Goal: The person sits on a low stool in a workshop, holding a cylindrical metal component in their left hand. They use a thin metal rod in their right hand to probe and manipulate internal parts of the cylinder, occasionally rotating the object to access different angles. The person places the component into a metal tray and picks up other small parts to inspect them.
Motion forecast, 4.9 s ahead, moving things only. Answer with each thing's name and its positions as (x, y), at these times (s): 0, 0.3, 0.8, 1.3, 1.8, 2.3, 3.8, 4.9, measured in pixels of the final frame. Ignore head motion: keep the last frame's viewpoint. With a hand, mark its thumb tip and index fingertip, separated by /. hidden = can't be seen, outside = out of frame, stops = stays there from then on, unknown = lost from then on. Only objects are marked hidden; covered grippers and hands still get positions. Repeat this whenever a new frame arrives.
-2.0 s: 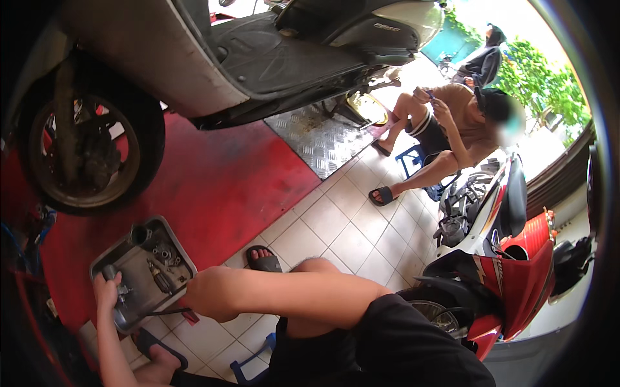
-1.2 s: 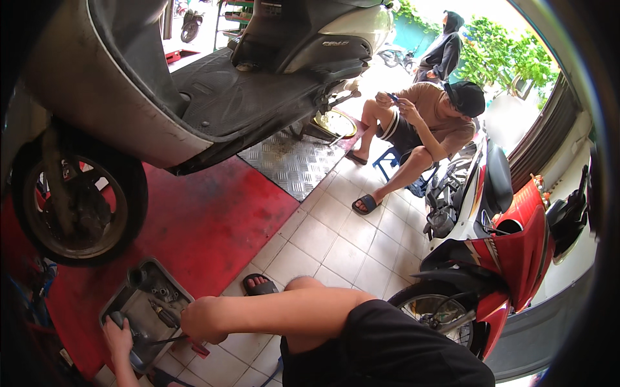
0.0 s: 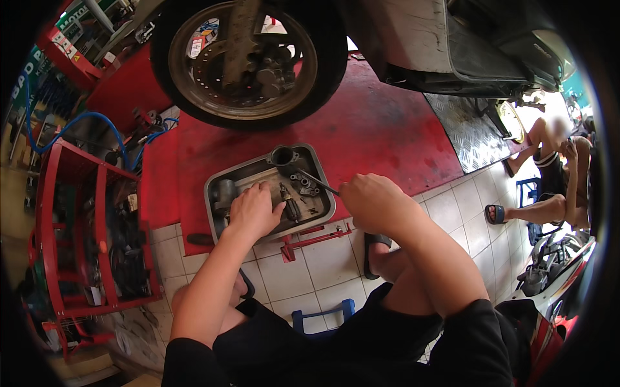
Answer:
long thin black screwdriver: (318, 182) (320, 176) (325, 168) (284, 166) (278, 199) (283, 193) (305, 147) (292, 250)
dark cylindrical motor housing: (284, 159) (284, 159) (284, 159) (284, 159) (284, 159) (284, 159) (246, 172) (277, 226)
motor armature with shaft: (292, 207) (287, 204) (281, 199) (286, 202) (305, 204) (301, 204) hidden hidden
left hand: (284, 201)/(269, 190) (302, 199)/(277, 201) (287, 207)/(277, 209) (296, 207)/(285, 190) (316, 207)/(306, 185) (316, 206)/(310, 182) (262, 176)/(244, 160) (305, 238)/(287, 213)
right hand: (364, 211)/(357, 208) (345, 212)/(342, 202) (336, 208)/(336, 199) (294, 186)/(315, 179) (314, 198)/(329, 191) (321, 190)/(331, 184) (335, 157)/(335, 152) (312, 233)/(310, 219)

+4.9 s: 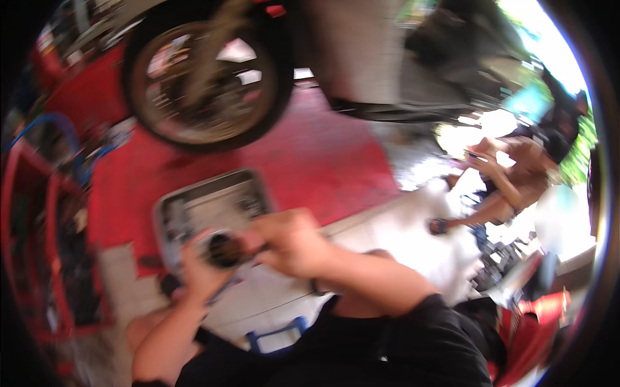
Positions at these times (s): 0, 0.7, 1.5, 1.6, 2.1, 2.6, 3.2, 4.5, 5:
long thin black screwdriver: (237, 271) (196, 265) (201, 279) (202, 283) (212, 284) (251, 300) (251, 320) (229, 202) (263, 150)
dark cylindrical motor housing: (221, 250) (206, 248) (203, 250) (202, 251) (207, 256) (238, 260) (231, 270) (165, 233) (193, 227)
motor armature with shaft: hidden hidden hidden hidden hidden (240, 261) (234, 269) (154, 223) (196, 212)
cast metal motor end cap: (252, 205) (252, 205) (252, 205) (252, 205) (252, 205) (252, 205) (252, 205) (246, 206) (253, 170)
left hand: (248, 260)/(230, 237) (231, 249)/(211, 242) (232, 263)/(201, 237) (221, 261)/(198, 232) (234, 267)/(201, 239) (263, 264)/(246, 242) (245, 263)/(237, 247) (185, 224)/(173, 208) (215, 235)/(202, 211)
right hand: (255, 254)/(252, 241) (219, 251)/(234, 249) (218, 255)/(233, 252) (216, 259)/(229, 254) (222, 263)/(235, 257) (241, 241)/(266, 252) (234, 256)/(263, 268) (248, 219)/(257, 197) (246, 181)/(249, 160)

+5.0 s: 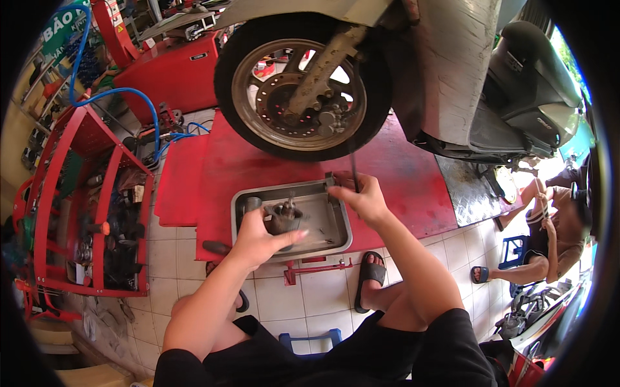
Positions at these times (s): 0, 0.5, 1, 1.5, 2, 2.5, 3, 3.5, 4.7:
long thin black screwdriver: (354, 166) (378, 175) (371, 178) (375, 181) (374, 183) (373, 189) (376, 205) (374, 235) (389, 223)
dark cylindrical motor housing: (282, 222) (298, 229) (304, 234) (304, 233) (302, 234) (302, 236) (301, 242) (300, 244) (307, 241)
motor armature with shaft: (288, 209) (323, 215) (329, 221) (328, 220) hidden hidden hidden hidden hidden
cast metal motor end cap: (341, 183) (347, 205) (339, 214) (335, 216) (332, 219) (329, 223) (333, 231) (331, 240) (342, 232)
left hand: (303, 233)/(292, 209) (317, 242)/(297, 213) (323, 248)/(305, 219) (322, 246)/(302, 220) (322, 246)/(302, 221) (321, 248)/(302, 222) (318, 256)/(302, 229) (311, 241)/(312, 231) (326, 257)/(314, 225)
right hand: (334, 191)/(337, 173) (367, 199)/(340, 196) (353, 207)/(332, 196) (343, 221)/(333, 195) (339, 225)/(331, 201) (333, 235)/(327, 204) (333, 250)/(332, 214) (338, 261)/(335, 229) (338, 261)/(343, 218)

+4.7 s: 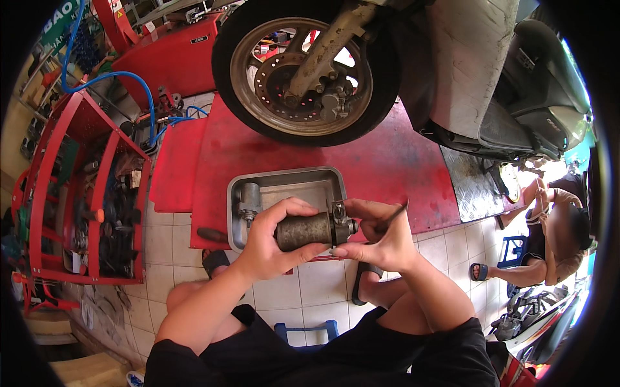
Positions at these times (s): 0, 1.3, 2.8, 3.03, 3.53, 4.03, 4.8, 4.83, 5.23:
long thin black screwdriver: (392, 216) (381, 250) (382, 218) (382, 218) (383, 218) (384, 215) (374, 213) (370, 212) (354, 221)
dark cylindrical motor housing: (304, 232) (310, 240) (316, 251) (316, 251) (316, 250) (316, 249) (313, 250) (312, 246) (310, 240)
cast metal motor end cap: (342, 223) (343, 243) (345, 242) (345, 242) (345, 241) (345, 239) (345, 238) (343, 236) (334, 224)
left hand: (323, 249)/(312, 214) (329, 257)/(321, 226) (326, 268)/(334, 252) (326, 269)/(334, 251) (327, 267)/(335, 249) (326, 267)/(333, 247) (329, 266)/(328, 235) (330, 264)/(327, 230) (298, 212)/(331, 214)
right hand: (336, 254)/(343, 208) (342, 274)/(345, 219) (346, 271)/(343, 227) (346, 271)/(342, 227) (345, 271)/(343, 226) (345, 269)/(343, 225) (346, 260)/(345, 225) (347, 257)/(347, 224) (339, 274)/(353, 191)

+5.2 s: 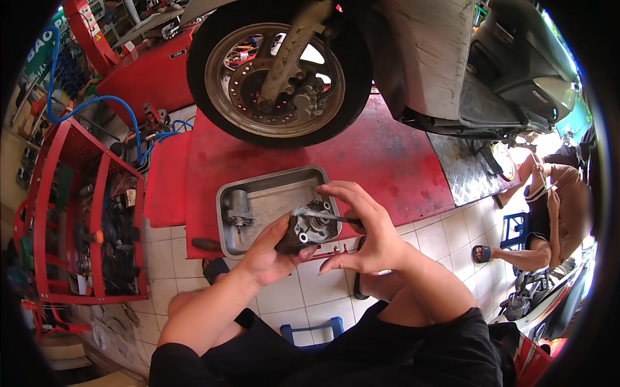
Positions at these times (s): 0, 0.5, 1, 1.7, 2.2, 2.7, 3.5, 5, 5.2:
long thin black screwdriver: (331, 218) (299, 226) (282, 217) (275, 239) (290, 217) (290, 215) (311, 182) (281, 212) (279, 214)
dark cylindrical motor housing: (294, 240) (302, 249) (305, 225) (292, 235) (275, 230) (225, 201) (243, 209) (276, 233) (274, 239)
cast metal motor end cap: (316, 223) (316, 241) (308, 219) (295, 227) (279, 217) (224, 185) (243, 200) (272, 207) (270, 210)
left hand: (278, 214)/(313, 213) (283, 225)/(318, 230) (270, 216)/(307, 213) (281, 227)/(297, 216) (262, 209)/(274, 213) (201, 180)/(218, 180) (215, 191)/(246, 185) (268, 197)/(277, 190) (265, 201)/(277, 198)
right hand: (323, 271)/(327, 188) (324, 264)/(320, 219) (312, 244)/(316, 202) (302, 252)/(301, 214) (295, 244)/(300, 180) (315, 223)/(320, 219) (317, 200)/(318, 195) (290, 239)/(285, 240) (289, 245)/(284, 245)

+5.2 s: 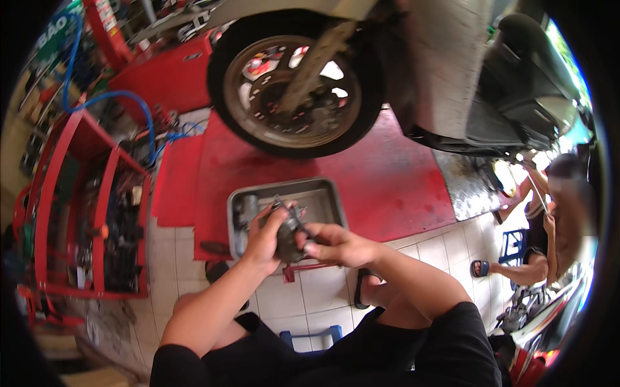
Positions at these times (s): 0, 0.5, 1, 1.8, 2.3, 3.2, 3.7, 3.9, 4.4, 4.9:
long thin black screwdriver: (295, 221) (318, 201) (330, 195) (330, 195) (331, 192) (339, 196) (309, 210) (297, 202) (289, 208) (296, 198)
small metal screw: hidden (314, 243) (303, 227) (297, 223) (300, 219) (296, 224) hidden hidden hidden hidden
left hand: (281, 208)/(292, 206) (276, 196)/(299, 207) (282, 205)/(297, 209) (280, 206)/(291, 206) (278, 207)/(291, 207) (287, 210)/(293, 206) (278, 214)/(293, 216) (273, 212)/(289, 215) (267, 210)/(288, 209) (267, 209)/(289, 209)
right hand: (304, 251)/(298, 250) (320, 235)/(316, 231) (306, 233)/(310, 224) (303, 227)/(304, 222) (306, 222)/(304, 215) (304, 225)/(308, 221) (300, 225)/(307, 220) (291, 229)/(302, 223) stops

